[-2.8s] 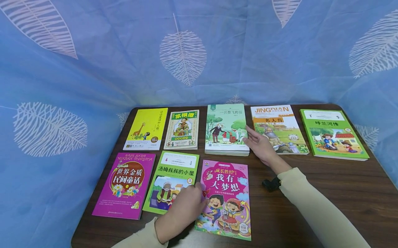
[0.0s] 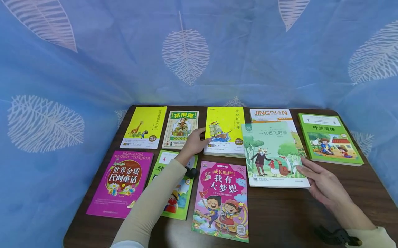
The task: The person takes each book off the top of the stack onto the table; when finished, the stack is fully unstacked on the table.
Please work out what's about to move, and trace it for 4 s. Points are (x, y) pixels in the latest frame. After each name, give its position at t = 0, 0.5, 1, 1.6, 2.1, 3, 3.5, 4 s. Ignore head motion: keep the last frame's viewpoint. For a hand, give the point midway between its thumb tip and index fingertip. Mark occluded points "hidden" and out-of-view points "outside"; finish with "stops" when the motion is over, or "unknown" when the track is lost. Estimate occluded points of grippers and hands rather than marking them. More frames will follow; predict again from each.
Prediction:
pale green book with cat illustration: hidden (288, 192) (290, 204) (291, 205) (287, 205) stops

